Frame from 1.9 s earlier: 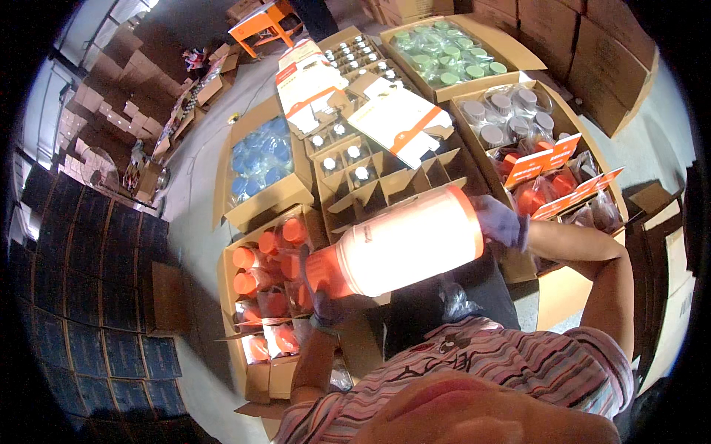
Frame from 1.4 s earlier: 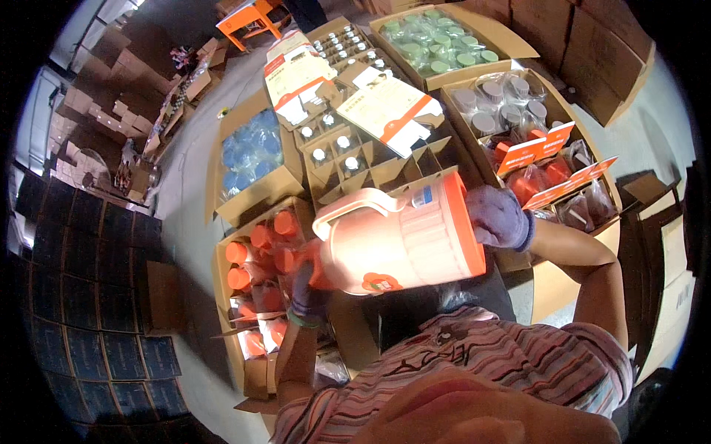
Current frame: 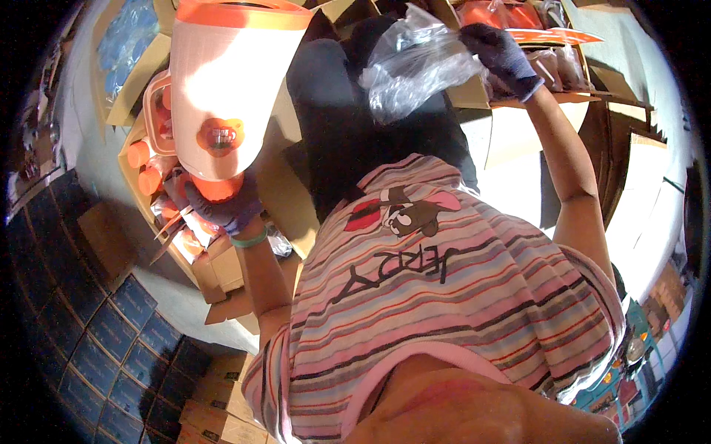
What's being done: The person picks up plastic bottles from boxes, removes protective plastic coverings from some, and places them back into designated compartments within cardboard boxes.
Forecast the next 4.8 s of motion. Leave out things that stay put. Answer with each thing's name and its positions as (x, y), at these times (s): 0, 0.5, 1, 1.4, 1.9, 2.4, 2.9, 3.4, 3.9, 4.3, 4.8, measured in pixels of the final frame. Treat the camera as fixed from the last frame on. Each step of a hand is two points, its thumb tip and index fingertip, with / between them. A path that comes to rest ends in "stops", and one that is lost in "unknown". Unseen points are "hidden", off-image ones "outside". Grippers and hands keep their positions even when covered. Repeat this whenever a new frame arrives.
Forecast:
pink thermos with orange cap: (230, 94) (233, 94) (187, 123) (195, 121) (275, 96) (221, 123) (310, 138) (211, 134) (291, 142) (299, 144) (302, 141)
clear plastic bag: (417, 64) (319, 106) (290, 104) (307, 82) (326, 120) (320, 83) (289, 50) (315, 53) (259, 60) (245, 67) (263, 60)
left hand: (192, 190)/(192, 163) (196, 191)/(197, 165) (188, 216)/(184, 189) (187, 215)/(184, 187) (225, 172)/(236, 142) (194, 212)/(201, 179) (219, 199)/(224, 175) (189, 229)/(180, 206) (240, 209)/(253, 178) (246, 222)/(252, 196) (246, 220)/(252, 197)
right hand: (462, 44)/(458, 36) (405, 109)/(394, 67) (350, 97)/(341, 88) (352, 64)/(345, 62) (332, 117)/(328, 105) (342, 96)/(336, 93) (388, 61)/(380, 63) (379, 71)/(374, 71) (376, 106)/(372, 105) (292, 54)/(279, 47) (319, 46)/(311, 42)

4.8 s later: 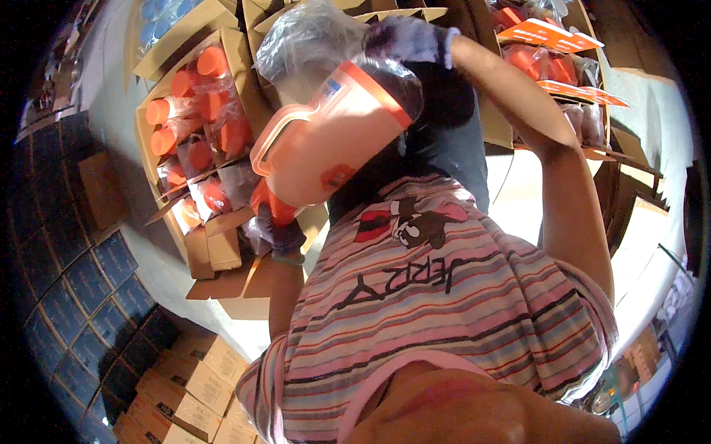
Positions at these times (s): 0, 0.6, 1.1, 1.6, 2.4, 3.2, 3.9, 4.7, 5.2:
pink thermos with orange cap: (330, 139) (327, 99) (390, 145) (399, 120) stops
clear plastic bag: (317, 50) (361, 43) (394, 119) (343, 126) stops
left hand: (258, 204)/(268, 182) (295, 172)/(253, 169) (396, 156)/(394, 106) (302, 125)/(292, 97) outside outside (298, 6)/outside outside outside
right hand: (373, 51)/(366, 45) (399, 137)/(388, 130) (427, 201)/(412, 192) outside unknown

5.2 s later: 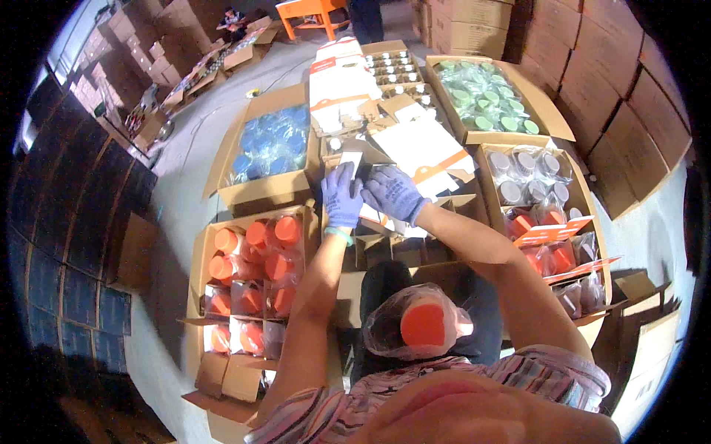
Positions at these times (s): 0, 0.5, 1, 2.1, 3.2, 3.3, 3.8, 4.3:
white and orange product box: (372, 189) (397, 181) (394, 182) (437, 147) (413, 191) (413, 203) (448, 205) (423, 191)
left hand: (358, 185)/(346, 164) (394, 187)/(394, 169) (378, 180)/(352, 177) (371, 215)/(377, 165) (376, 174)/(368, 166) (381, 178)/(373, 167) (413, 235)/(428, 211) (421, 238)/(435, 203)
right hand: (365, 196)/(372, 185) (404, 156)/(419, 126) (388, 169)/(393, 137) (496, 118)/(483, 101) (466, 202)/(459, 162) (449, 243)/(454, 173) (485, 157)/(480, 162) (438, 204)/(444, 182)

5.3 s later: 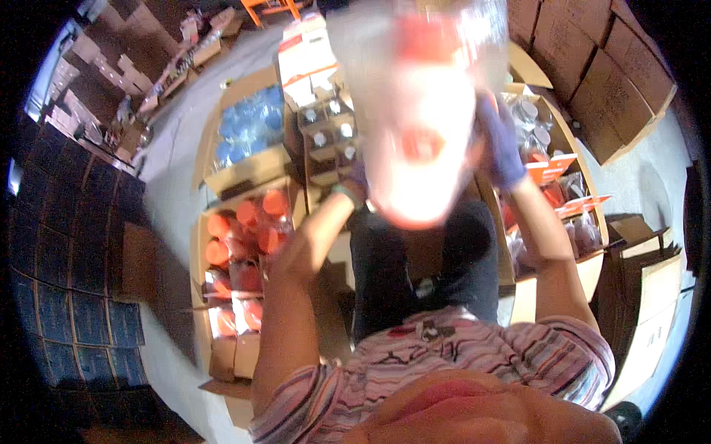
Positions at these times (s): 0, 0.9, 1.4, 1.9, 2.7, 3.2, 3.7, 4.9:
pink thermos with orange cap: (420, 128) (383, 130) (396, 145) (411, 156) (418, 147) (411, 128) (425, 143) hidden
clear plastic bag: (405, 78) (360, 123) (380, 143) (398, 144) (403, 135) (402, 117) (412, 132) hidden
white and orange product box: hidden (403, 177) (391, 139) (410, 166) (409, 163) (400, 146) (415, 161) (294, 164)
pale green thermos with blue cap: hidden hidden hidden hidden hidden hidden (272, 232) (187, 317)
clear plastic bag: hidden hidden hidden hidden hidden hidden (276, 233) (196, 314)
left hand: (407, 183)/(413, 154) (405, 188)/(398, 180) (394, 182)/(394, 171) (303, 169)/(294, 159) (297, 175)/(286, 181) (298, 211)/(286, 209) (288, 239)/(269, 235) (157, 320)/(152, 316)
right hand: (477, 101)/(464, 93) (394, 147)/(389, 105) (408, 194)/(408, 167) (423, 192)/(435, 177) (429, 184)/(441, 168) (433, 142)/(443, 119) (446, 158)/(429, 171) (328, 165)/(328, 152)

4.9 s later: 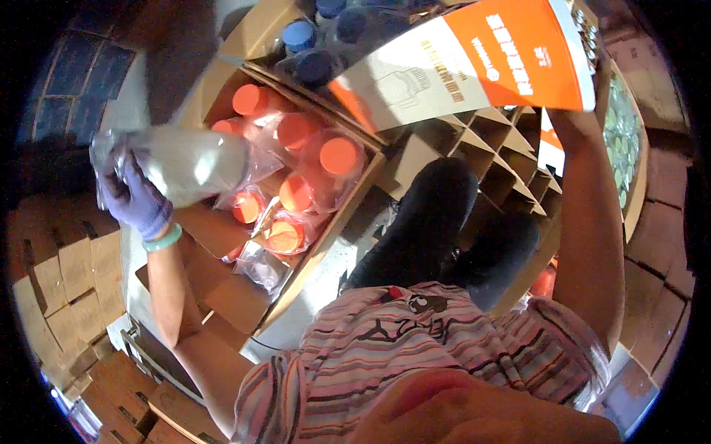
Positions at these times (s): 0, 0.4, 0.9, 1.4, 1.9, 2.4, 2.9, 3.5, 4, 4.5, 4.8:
white and orange product box: (467, 64) (403, 65) (374, 112) (365, 116) stops
pale green thermos with blue cap: (178, 164) (201, 198) (275, 166) (528, 281) (519, 261) (498, 250) (519, 255) (505, 286) (513, 261) (494, 198) (481, 200)
clear plastic bag: (194, 164) (217, 196) (280, 159) (560, 388) (550, 324) (481, 290) (560, 310) (535, 325) (557, 308) (489, 238) (480, 325)
left hand: (124, 159)/(119, 149) (136, 204)/(129, 199) (222, 202)/(201, 191) (514, 387)/(534, 394) (508, 302)/(526, 268) (469, 236)/(474, 231) (510, 308)/(544, 243) (487, 323)/(559, 302) (490, 291)/(538, 237) (422, 209)/(416, 158) (399, 210)/(398, 170)
right hand: (510, 122)/(517, 107) (418, 68)/(420, 46) (386, 125)/(381, 80) (532, 287)/(545, 269) (490, 332)/(537, 309) (515, 289)/(526, 274) (532, 288)/(543, 285) (533, 286)/(543, 275) (529, 286)/(543, 279) (486, 254)/(484, 246) (525, 295)/(537, 272)

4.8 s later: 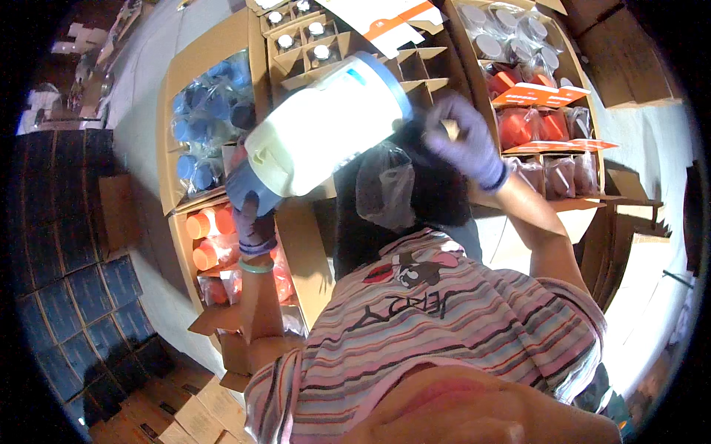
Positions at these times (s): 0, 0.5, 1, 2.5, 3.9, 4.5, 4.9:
pale green thermos with blue cap: (320, 131) (358, 157) (364, 162) (442, 226) stops
blue thermos base: (389, 85) (422, 125) (441, 150) (432, 76) (385, 140) (387, 155) (398, 173)
silver glass thermos liner: (321, 53) (321, 53) (321, 53) (321, 53) (321, 57) (303, 61) (371, 128)
left hand: (250, 196)/(247, 175) (316, 173)/(297, 140) (318, 166)/(300, 135) (388, 250)/(401, 209) (335, 62)/(327, 51) (249, 98)/(262, 98) (298, 174)/(292, 149)
right hand: (421, 150)/(414, 121) (416, 163)/(414, 83) (432, 151)/(423, 75) (479, 59)/(405, 13) (378, 158)/(360, 129) (386, 173)/(367, 137) (428, 139)/(419, 75)

